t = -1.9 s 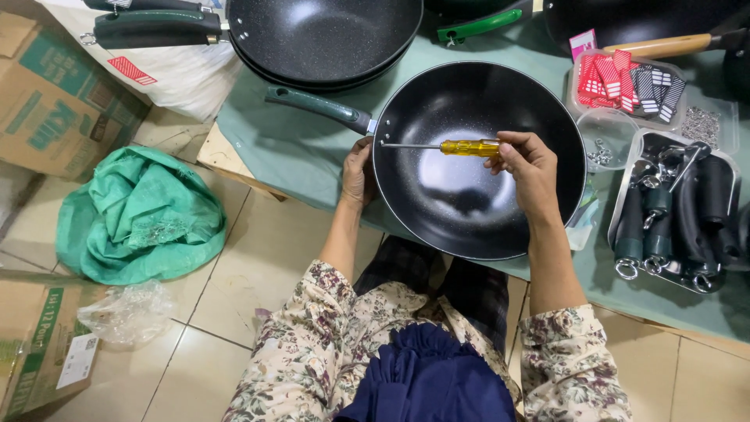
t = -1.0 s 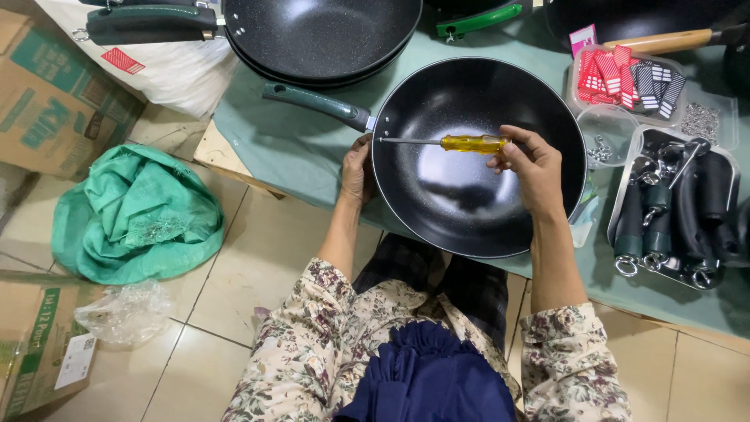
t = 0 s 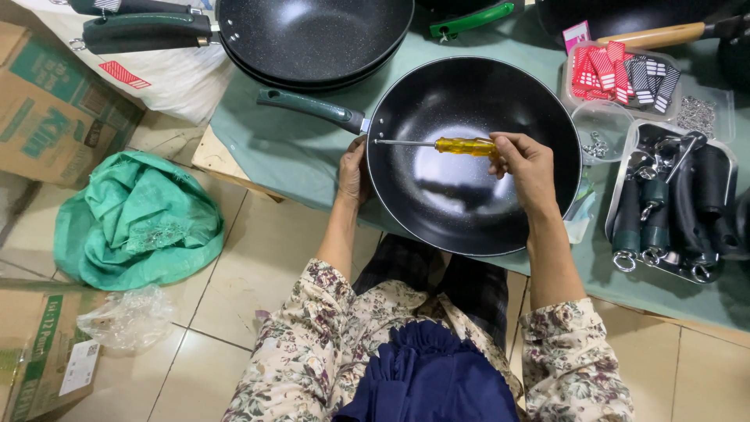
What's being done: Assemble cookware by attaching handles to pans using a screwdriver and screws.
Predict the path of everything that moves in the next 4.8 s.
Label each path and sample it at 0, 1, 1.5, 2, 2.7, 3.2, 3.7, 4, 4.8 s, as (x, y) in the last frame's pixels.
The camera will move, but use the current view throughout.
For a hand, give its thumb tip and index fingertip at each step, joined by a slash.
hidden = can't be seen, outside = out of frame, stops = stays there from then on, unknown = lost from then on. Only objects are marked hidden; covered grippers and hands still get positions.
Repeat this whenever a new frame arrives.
right hand: (497, 140)/(492, 135) (491, 153)/(487, 134) (494, 151)/(494, 129) (494, 151)/(494, 138) (494, 150)/(494, 139) (498, 142)/(488, 142) (491, 157)/(487, 143) (492, 146)/(484, 146) (493, 142)/(489, 138)

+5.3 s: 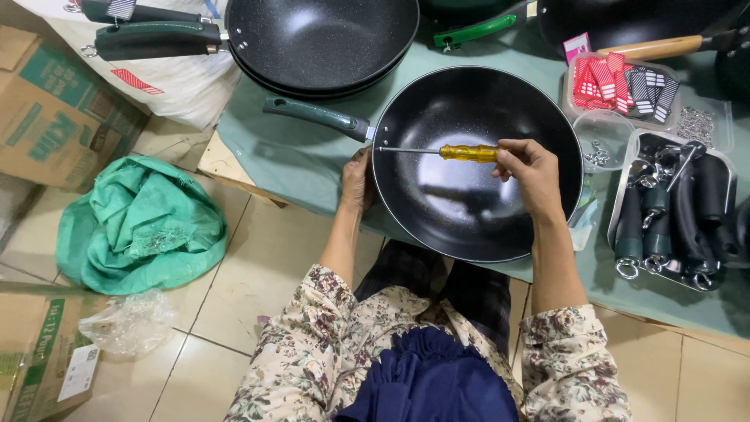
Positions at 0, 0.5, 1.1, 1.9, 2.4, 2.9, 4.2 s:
black wok with dark green handle: (477, 164) (477, 163) (475, 162) (475, 162) (475, 162) (473, 161) (498, 166)
yellow-handled screwdriver: (450, 152) (450, 155) (450, 152) (450, 151) (449, 152) (451, 158) (646, 286)
left hand: (374, 146)/(376, 152) (371, 145)/(374, 149) (373, 144)/(376, 151) (372, 146)/(374, 142) (373, 145)/(375, 141) (372, 144)/(376, 141) (620, 323)/(629, 304)
right hand: (498, 153)/(500, 142) (497, 146)/(496, 148) (492, 159)/(496, 144) (494, 160)/(493, 141) (495, 159)/(494, 144) (491, 166)/(491, 154) (625, 322)/(644, 317)

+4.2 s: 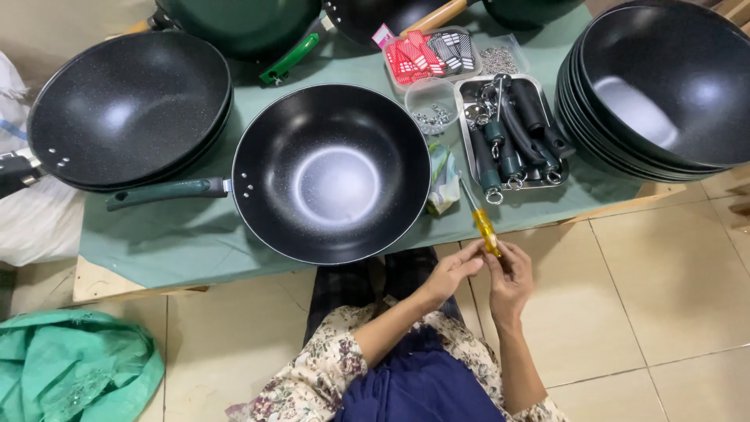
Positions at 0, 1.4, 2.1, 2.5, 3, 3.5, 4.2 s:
black wok with dark green handle: (330, 175) (326, 193) (340, 185) (350, 207) (342, 229) (336, 210) (325, 206)
yellow-handled screwdriver: (480, 219) (463, 221) stops
left hand: (484, 258)/(488, 237) (370, 292)/(369, 276) (325, 278)/(316, 267) (278, 265)/(274, 254) (250, 227)/(237, 212) (282, 274)/(258, 253) (257, 246)/(241, 217)
right hand: (492, 253)/(501, 242) (411, 202)/(407, 195) (404, 258)/(401, 265) (427, 187)/(435, 189) (424, 262)/(431, 225) (384, 283)/(415, 254) (356, 301)/(382, 268)

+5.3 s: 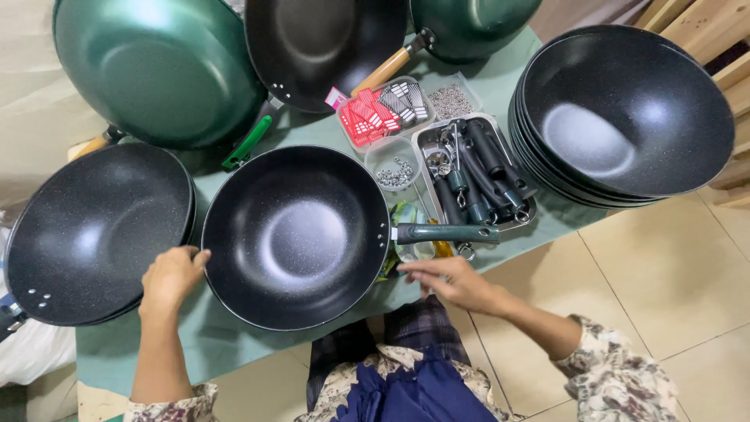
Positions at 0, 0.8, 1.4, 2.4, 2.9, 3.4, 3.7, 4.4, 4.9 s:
black wok with dark green handle: (295, 237) (275, 228) stops
black-and-white striped tag: hidden hidden (395, 112) (384, 144) (379, 153) (390, 158) (388, 168) (396, 267) (371, 311)
small metal tag chain: hidden hidden hidden hidden hidden (445, 87) (433, 81) (414, 256) (387, 298)
left hand: (210, 253)/(200, 254) (398, 127)/(400, 112) (399, 105)/(396, 106) (387, 140)/(386, 128) (381, 148)/(382, 137) (392, 154)/(394, 143) (391, 165)/(393, 150) (416, 266)/(412, 263) (389, 308)/(387, 307)
right hand: (416, 277)/(398, 267) (422, 115)/(429, 106) (416, 94)/(422, 94) (447, 115)/(447, 112) (448, 112)/(445, 110) (442, 82)/(441, 81) (439, 69)/(436, 64) (424, 257)/(419, 250) (392, 300)/(388, 284)

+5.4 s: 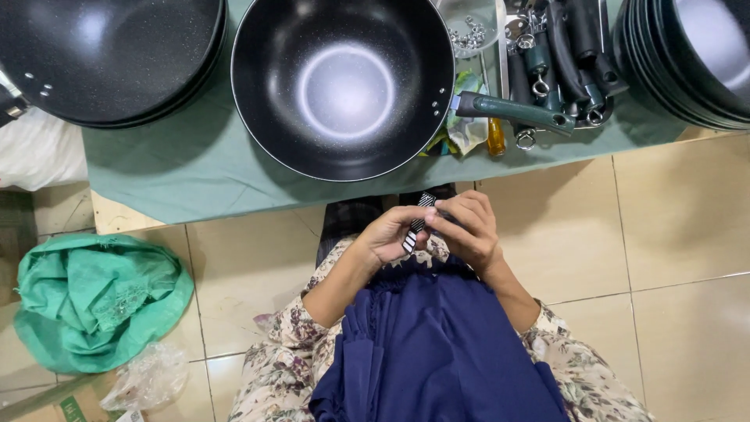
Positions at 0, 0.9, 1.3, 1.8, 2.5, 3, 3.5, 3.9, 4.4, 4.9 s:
black wok with dark green handle: (342, 76) (342, 76) (342, 76) (342, 76) (342, 76) (342, 76) (345, 69) (340, 55) (335, 51) (335, 51)
black-and-white striped tag: (418, 222) (418, 218) (419, 221) (426, 220) (458, 212) (484, 186) (496, 162) (487, 174) stops
small metal tag chain: (430, 209) (432, 203) (432, 205) (432, 210) (466, 205) (500, 186) (508, 170) (500, 179) (504, 185) (513, 170)
left hand: (432, 211)/(434, 216) (425, 203)/(441, 211) (427, 206)/(442, 209) (429, 206)/(431, 195) (463, 208)/(464, 203) (498, 182)/(499, 177) (503, 158)/(503, 156) (493, 177)/(488, 170) (499, 174)/(500, 171) (500, 172)/(499, 165)
right hand: (434, 219)/(424, 223) (436, 208)/(446, 197) (432, 207)/(446, 194) (432, 210)/(434, 209) (460, 208)/(466, 205) (496, 193)/(508, 173) (515, 174)/(565, 141) (506, 188)/(558, 153) (505, 200)/(501, 194) (525, 170)/(524, 164)

